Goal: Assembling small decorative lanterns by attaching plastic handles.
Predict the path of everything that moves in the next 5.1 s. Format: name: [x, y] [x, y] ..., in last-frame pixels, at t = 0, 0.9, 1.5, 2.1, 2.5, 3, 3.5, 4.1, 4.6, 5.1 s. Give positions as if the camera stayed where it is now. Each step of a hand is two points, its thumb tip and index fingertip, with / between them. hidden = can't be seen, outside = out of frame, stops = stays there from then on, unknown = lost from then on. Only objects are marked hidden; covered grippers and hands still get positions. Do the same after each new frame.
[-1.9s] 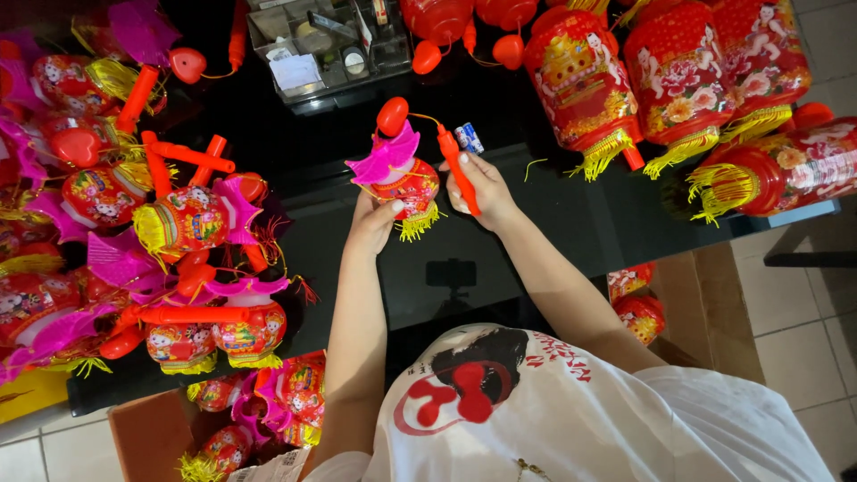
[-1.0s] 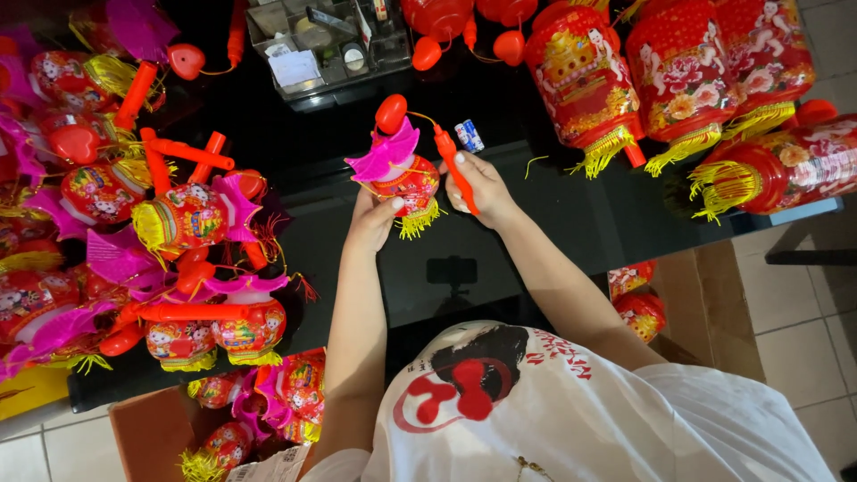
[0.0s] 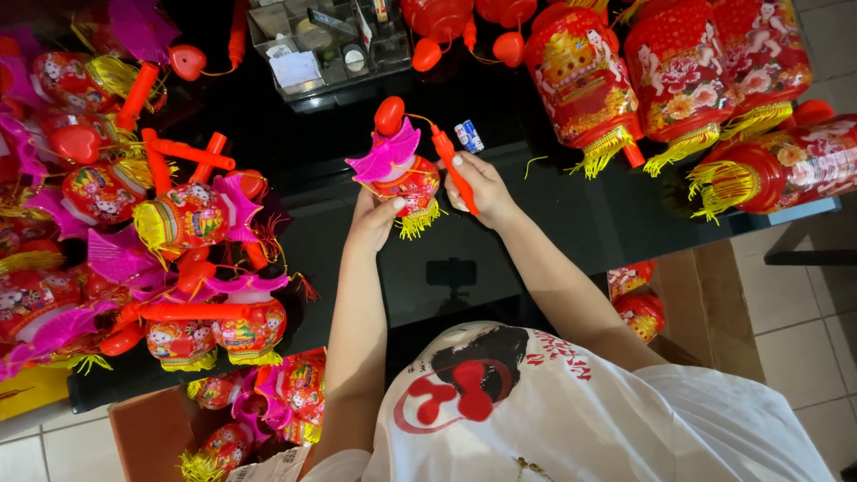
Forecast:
small red lantern with pink roof and yellow tassel: [403, 182] [403, 181] [403, 181] [415, 184] [417, 180] [419, 175] [426, 167] [439, 156] [430, 168] [402, 181]
red plastic tube handle: [455, 173] [458, 170] [457, 171] [452, 169] [455, 167] [459, 163] [466, 159] [480, 160] [470, 159] [472, 162]
left hand: [407, 200]/[397, 161] [407, 201]/[396, 160] [408, 201]/[396, 160] [404, 200]/[399, 163] [398, 192]/[389, 167] [382, 178]/[382, 174] [356, 181]/[368, 181] [336, 171]/[370, 177] [397, 201]/[373, 148] [415, 200]/[385, 161]
right hand: [455, 157]/[444, 168] [458, 156]/[446, 167] [444, 177]/[439, 162] [426, 214]/[426, 156] [427, 212]/[431, 153] [427, 208]/[439, 146] [431, 199]/[447, 139] [451, 183]/[464, 135] [437, 202]/[453, 136] [482, 147]/[455, 145]

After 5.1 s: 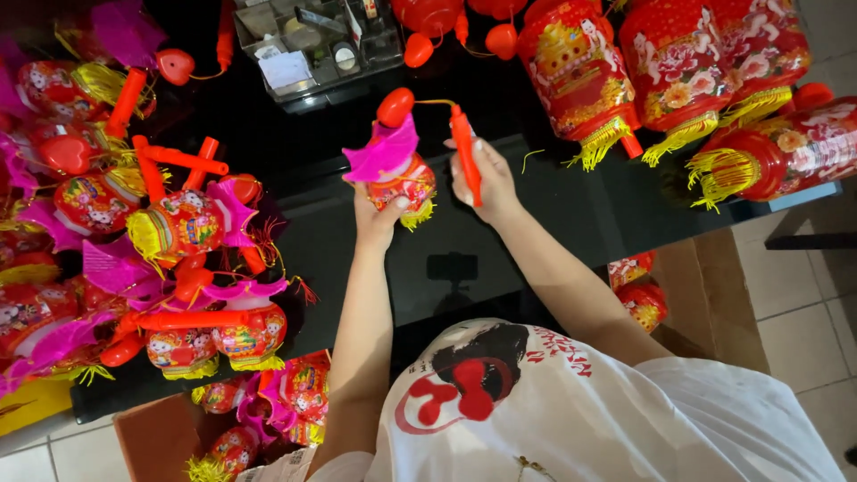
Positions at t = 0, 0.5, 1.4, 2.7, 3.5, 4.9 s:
small red lantern with pink roof and yellow tassel: [396, 179] [394, 176] [396, 164] [448, 165] [423, 170] [395, 181]
red plastic tube handle: [467, 158] [482, 149] [463, 174] hidden [467, 172] [460, 203]
left hand: [410, 198]/[379, 160] [403, 193]/[374, 160] [424, 198]/[378, 156] [407, 236]/[395, 210] [465, 207]/[378, 174] [433, 199]/[389, 164]
right hand: [477, 143]/[449, 141] [496, 135]/[471, 130] [441, 184]/[443, 183] [490, 150]/[441, 171] [446, 183]/[433, 174] [445, 225]/[447, 170]

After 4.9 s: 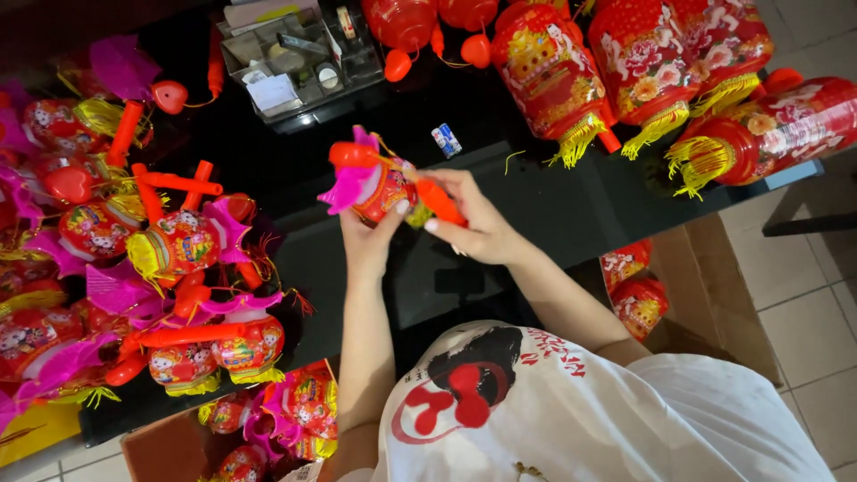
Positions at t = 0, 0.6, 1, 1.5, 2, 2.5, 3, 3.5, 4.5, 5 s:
small red lantern with pink roof and yellow tassel: [379, 189] [365, 175] [363, 171] [371, 198] [381, 173] [382, 173] [374, 177] [382, 183] [388, 181] [359, 215]
red plastic tube handle: [439, 204] [453, 167] [454, 167] [469, 186] [457, 171] [465, 161] [469, 165] [455, 167] [449, 174] [450, 197]
left hand: [416, 203]/[373, 174] [341, 185]/[372, 169] [342, 185]/[371, 168] [363, 210]/[376, 177] [402, 206]/[378, 162] [411, 202]/[377, 158] [396, 200]/[374, 157] [433, 222]/[409, 173] [421, 213]/[394, 170] [416, 231]/[375, 180]
right hand: [427, 226]/[424, 173] [460, 147]/[430, 152] [464, 148]/[430, 152] [480, 173]/[451, 169] [435, 188]/[431, 157] [437, 168]/[436, 160] [442, 181]/[440, 156] [418, 201]/[420, 158] [429, 190]/[425, 158] [437, 209]/[427, 183]

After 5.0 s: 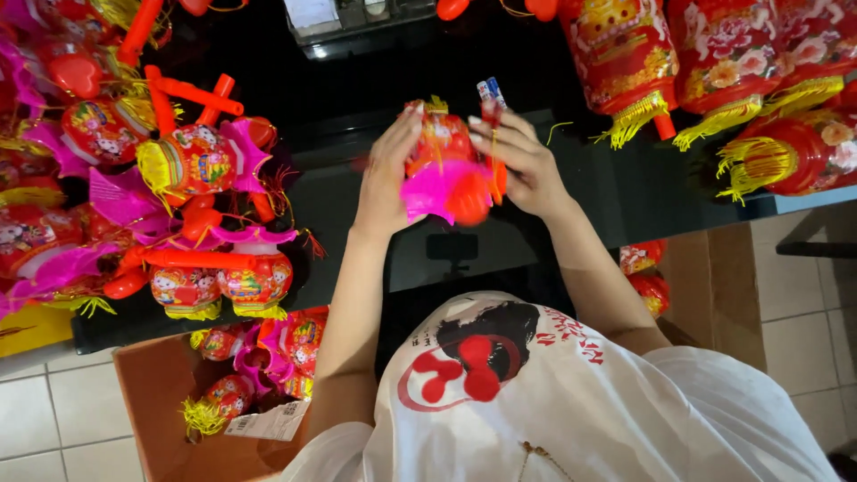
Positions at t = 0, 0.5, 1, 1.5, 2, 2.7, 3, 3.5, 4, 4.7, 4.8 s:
small red lantern with pink roof and yellow tassel: [442, 154] [452, 185] [430, 167] [392, 162] [372, 91] stops
red plastic tube handle: [495, 158] [494, 169] [495, 151] [478, 143] [497, 136] [470, 126] [458, 124] [458, 118] stops
left hand: [452, 189]/[421, 125] [440, 185]/[430, 145] [426, 176]/[416, 136] [410, 165]/[367, 173] [475, 160]/[461, 137] [424, 105]/[428, 90] [419, 107]/[421, 94] stops
right hand: [478, 169]/[473, 139] [481, 187]/[476, 173] [488, 150]/[469, 126] [478, 128]/[465, 122] [505, 120]/[486, 127] [489, 126]/[478, 122] [491, 134]/[475, 127] [499, 117]/[482, 95] [492, 119]/[477, 105] [489, 124]/[486, 96] [498, 113]/[483, 100]

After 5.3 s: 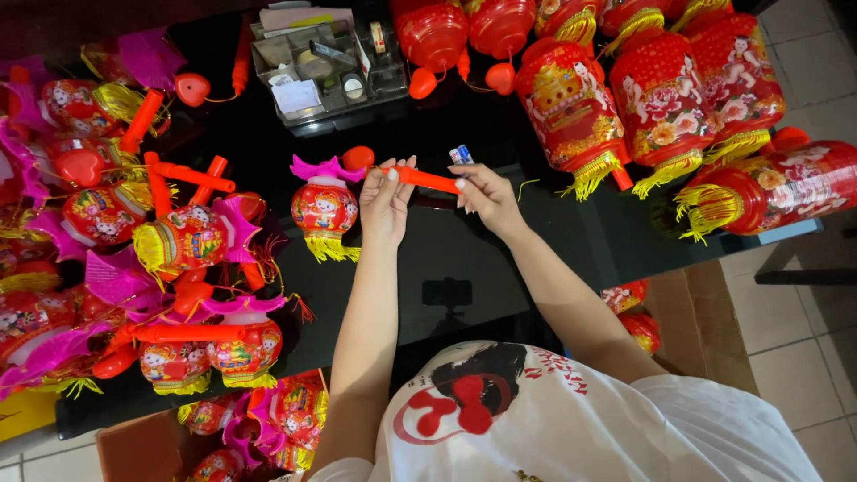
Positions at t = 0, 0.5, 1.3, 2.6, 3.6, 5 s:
red plastic tube handle: [428, 181] [428, 182] [440, 167] [430, 179] stops
left hand: [392, 171]/[393, 162] [394, 171]/[394, 161] [403, 171]/[412, 162] [443, 187]/[429, 168] stops
right hand: [459, 184]/[452, 167] [456, 186]/[449, 166] [451, 187]/[454, 165] [470, 170]/[469, 162] [458, 155]/[458, 132] [440, 172]/[430, 168]

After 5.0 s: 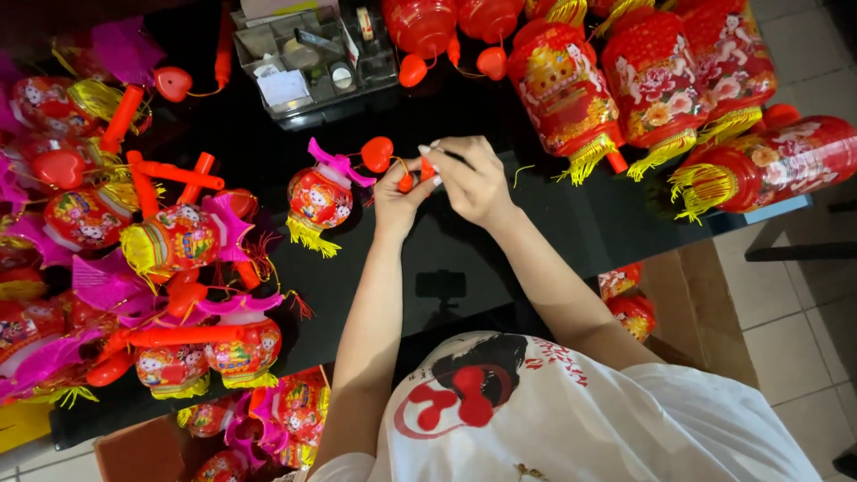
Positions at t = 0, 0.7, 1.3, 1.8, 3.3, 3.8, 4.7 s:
red plastic tube handle: [428, 169] [463, 166] [425, 186] [433, 183] [430, 182] [420, 173] [431, 179]
left hand: [441, 178]/[429, 160] [432, 182]/[437, 154] [400, 165]/[396, 141] [419, 166]/[412, 160] [423, 170]/[412, 150] [419, 170]/[410, 146] [419, 169]/[408, 152]
right hand: [438, 159]/[427, 156] [469, 152]/[455, 145] [419, 193]/[415, 169] [425, 187]/[428, 167] [425, 197]/[430, 178] [434, 182]/[420, 179] [428, 190]/[425, 177]

